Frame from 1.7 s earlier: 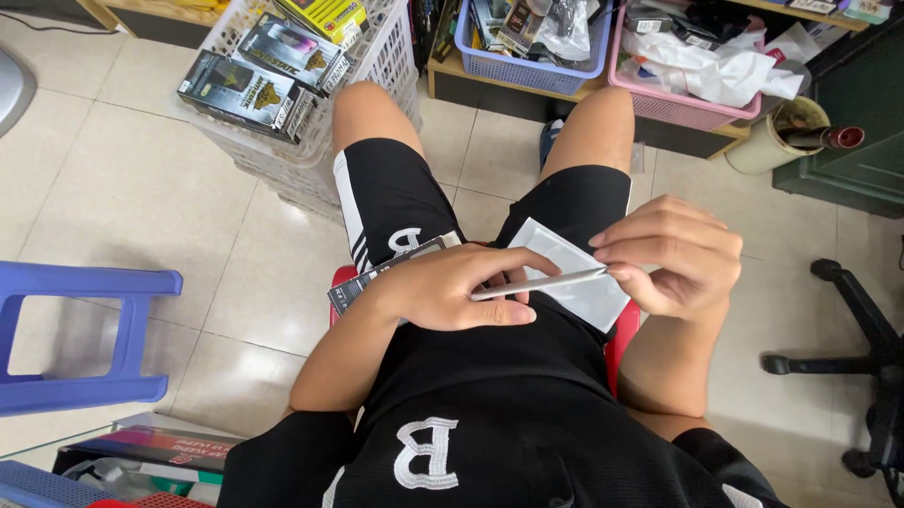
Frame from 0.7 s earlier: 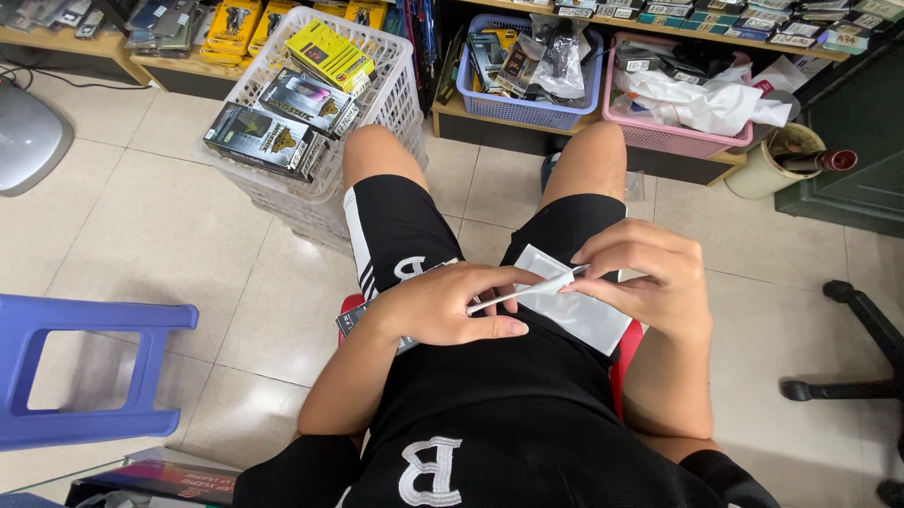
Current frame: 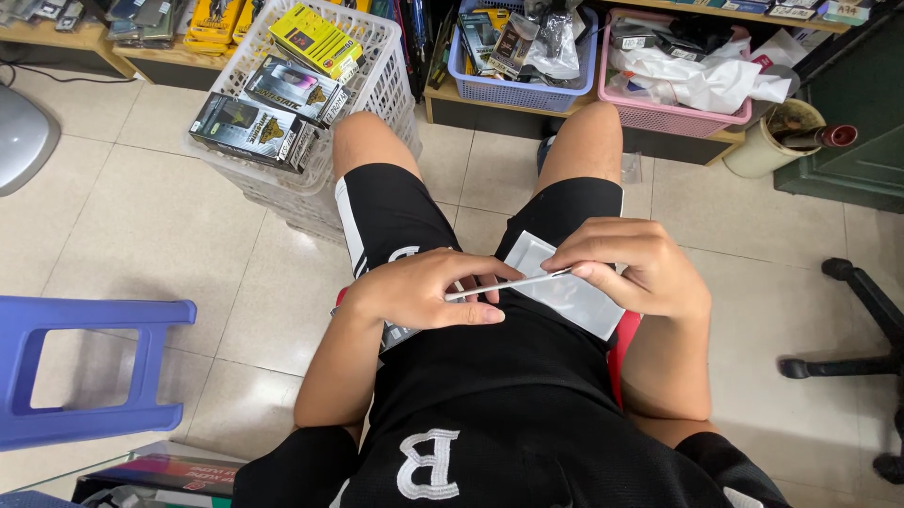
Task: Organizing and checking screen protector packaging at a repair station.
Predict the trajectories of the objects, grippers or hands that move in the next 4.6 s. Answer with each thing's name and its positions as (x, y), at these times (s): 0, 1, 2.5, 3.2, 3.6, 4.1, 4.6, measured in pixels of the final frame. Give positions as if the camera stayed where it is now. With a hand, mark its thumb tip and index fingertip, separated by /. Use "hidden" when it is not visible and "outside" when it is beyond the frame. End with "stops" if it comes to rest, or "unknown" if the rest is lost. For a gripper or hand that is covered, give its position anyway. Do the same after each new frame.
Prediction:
white paper sleeve: (508, 284) (511, 288) (511, 276) (511, 275) (513, 276) (511, 276) (523, 268)
left hand: (497, 321)/(521, 283) (495, 326)/(510, 303) (502, 312)/(512, 284) (500, 318)/(514, 288) (500, 317)/(511, 284) (503, 313)/(510, 282) (507, 313)/(518, 284)
right hand: (566, 271)/(557, 264) (570, 278)/(568, 271) (556, 266)/(556, 250) (571, 259)/(576, 241) (565, 249)/(560, 244) (563, 261)/(558, 247) (567, 251)/(562, 237)

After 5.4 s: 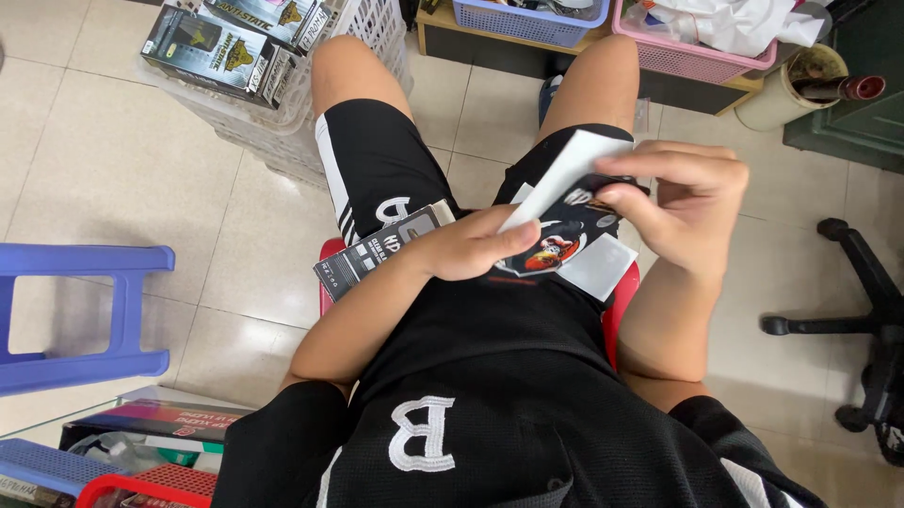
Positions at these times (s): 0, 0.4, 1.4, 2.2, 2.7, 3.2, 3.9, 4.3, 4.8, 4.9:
white paper sleeve: (554, 181) (548, 158) (436, 80) (525, 159) (562, 192) (519, 191) (512, 203) (510, 199) (500, 198) (495, 194)
HD Glass screen protector with gorilla print: (562, 233) (557, 231) (478, 168) (547, 237) (559, 213) (618, 200) (673, 181) (633, 173) (587, 173) (570, 174)
left hand: (532, 223)/(564, 222) (510, 214)/(578, 227) (406, 124)/(511, 129) (506, 200)/(566, 251) (527, 223)/(549, 211) (509, 200)/(501, 160) (525, 216)/(518, 160) (521, 207)/(517, 185) (512, 198)/(505, 178) (505, 194)/(499, 173)
right hand: (608, 184)/(616, 167) (589, 172)/(599, 152) (465, 351)/(433, 270) (643, 188)/(571, 80) (588, 204)/(608, 177) (655, 181)/(675, 154) (777, 173)/(812, 153) (698, 177)/(763, 155) (654, 163)/(690, 160) (627, 175)/(648, 167)

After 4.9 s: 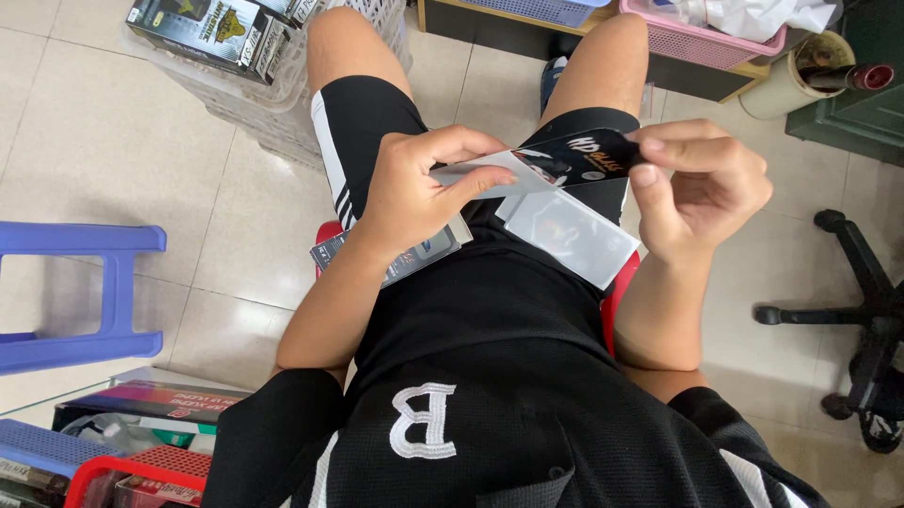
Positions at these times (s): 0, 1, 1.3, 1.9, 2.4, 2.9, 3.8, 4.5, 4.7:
white paper sleeve: (497, 176) (524, 172) (572, 180) (515, 202) (521, 276) (501, 256) hidden hidden hidden
black HD Glass cardboard box: (401, 253) (401, 253) (413, 244) (408, 240) (438, 236) (444, 246) (442, 234) stops
left hand: (508, 176)/(503, 154) (518, 188)/(514, 158) (452, 236)/(448, 188) (446, 246)/(416, 201) (443, 262)/(395, 249) (464, 274)/(399, 260) (469, 261)/(415, 206) (461, 261)/(415, 194) (464, 266)/(422, 188)
right hand: (637, 159)/(658, 151) (540, 186)/(548, 154) (616, 173)/(631, 176) (579, 204)/(599, 195) (609, 307)/(619, 270) (555, 244)/(570, 224) (469, 281)/(459, 247) (471, 283)/(452, 244) (477, 279)/(460, 237)

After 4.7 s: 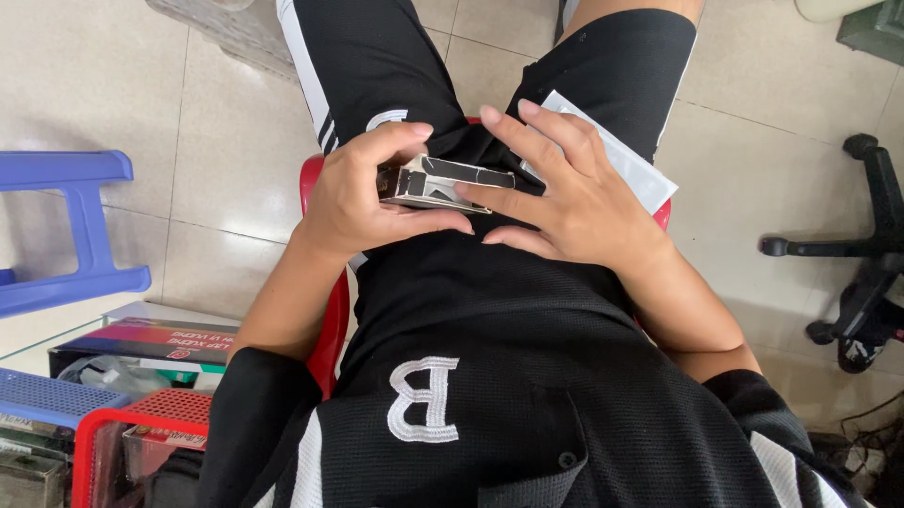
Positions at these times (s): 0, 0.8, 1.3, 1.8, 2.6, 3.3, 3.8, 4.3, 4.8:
black HD Glass cardboard box: (441, 186) (420, 192) (424, 192) (429, 190) (359, 401) stops
white paper sleeve: (619, 158) (591, 157) (601, 173) (602, 174) (613, 290) (603, 273) (590, 342) (565, 318) (538, 277)
left hand: (467, 226)/(415, 132) (453, 173)/(436, 100) (455, 176)/(438, 94) (466, 182)/(452, 103) (568, 302)/(615, 174) (508, 276)/(567, 157) (489, 294)/(556, 197) (478, 284)/(545, 203) (486, 260)/(542, 183)
right hand: (482, 242)/(463, 193) (567, 188)/(602, 111) (608, 161)/(632, 148) (604, 184)/(632, 140) (600, 312)/(636, 277) (636, 189)/(669, 167) (627, 258)/(631, 228) (616, 214)/(607, 207) (611, 181)/(608, 179)

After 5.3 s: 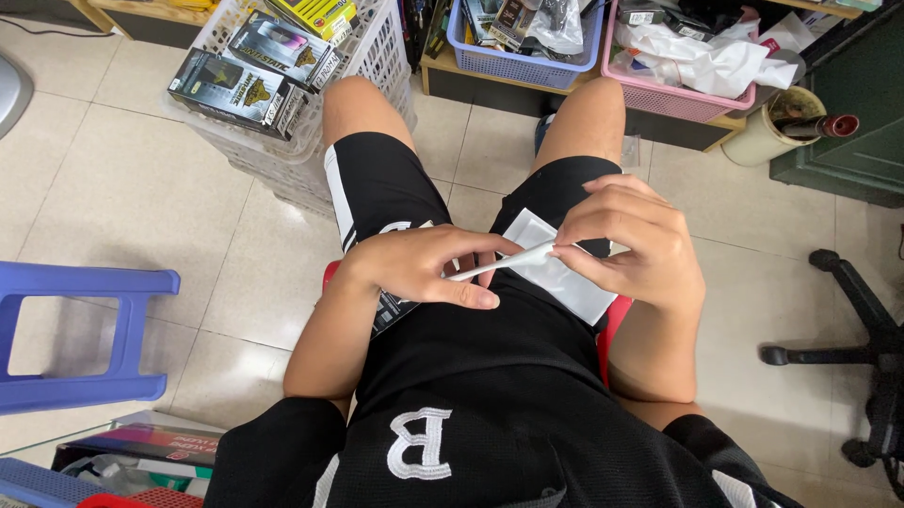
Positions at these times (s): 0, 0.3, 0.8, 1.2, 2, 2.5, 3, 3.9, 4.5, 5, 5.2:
white paper sleeve: (503, 262) (502, 265) (518, 265) (496, 219) (492, 131) (401, 89) (415, 88) (509, 135) (527, 187) (514, 213) (507, 215)
HD Glass screen protector with gorilla print: hidden hidden hidden (697, 225) (504, 217) (450, 179) (455, 176) (523, 231) (547, 215) (721, 192) (707, 203)
left hand: (489, 310)/(525, 259) (490, 311)/(527, 259) (497, 317)/(532, 257) (472, 257)/(502, 204) (466, 209)/(543, 200) (389, 148)/(488, 128) (399, 148)/(480, 151) (490, 187)/(552, 216) (517, 210)/(535, 186) (502, 204)/(506, 191) (508, 209)/(507, 196)
right hand: (551, 245)/(570, 234) (548, 252)/(564, 236) (577, 260)/(591, 241) (806, 228)/(805, 218) (556, 227)/(578, 157) (466, 339)/(434, 288) (468, 357)/(425, 276) (600, 161)/(555, 126) (572, 199)/(582, 182) (826, 186)/(848, 162) (822, 201)/(870, 176)

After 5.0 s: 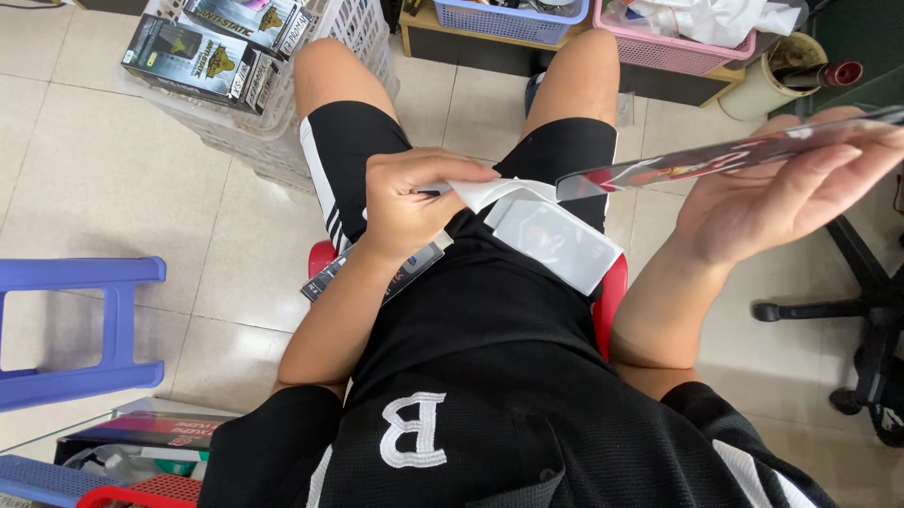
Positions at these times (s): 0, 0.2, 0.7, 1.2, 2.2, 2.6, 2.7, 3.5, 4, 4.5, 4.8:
black HD Glass cardboard box: (381, 271) (381, 271) (381, 271) (381, 271) (381, 271) (381, 271) (381, 271) (398, 270) (399, 261) (421, 245) (432, 248)
white paper sleeve: (494, 190) (487, 194) (507, 202) (496, 188) (488, 184) (506, 182) (494, 183) (477, 201) (476, 202) (528, 235) (526, 272)
HD Glass screen protector with gorilla print: (713, 158) (698, 171) (663, 164) (578, 158) (517, 174) hidden hidden hidden hidden hidden hidden
left hand: (482, 182)/(485, 167) (489, 187)/(486, 173) (503, 205)/(497, 181) (496, 193)/(494, 178) (493, 189)/(489, 172) (501, 194)/(496, 174) (494, 200)/(487, 175) (430, 264)/(416, 219) (418, 264)/(408, 206) (433, 270)/(416, 222) (444, 284)/(426, 249)
right hand: (824, 148)/(847, 120) (819, 164)/(871, 136) (753, 178)/(811, 156) (645, 173)/(695, 145) (538, 195)/(549, 180) (516, 197)/(531, 160) (515, 193)/(523, 167) (514, 200)/(534, 202) (516, 202)/(530, 199) (572, 235)/(602, 231) (571, 269)/(598, 261)

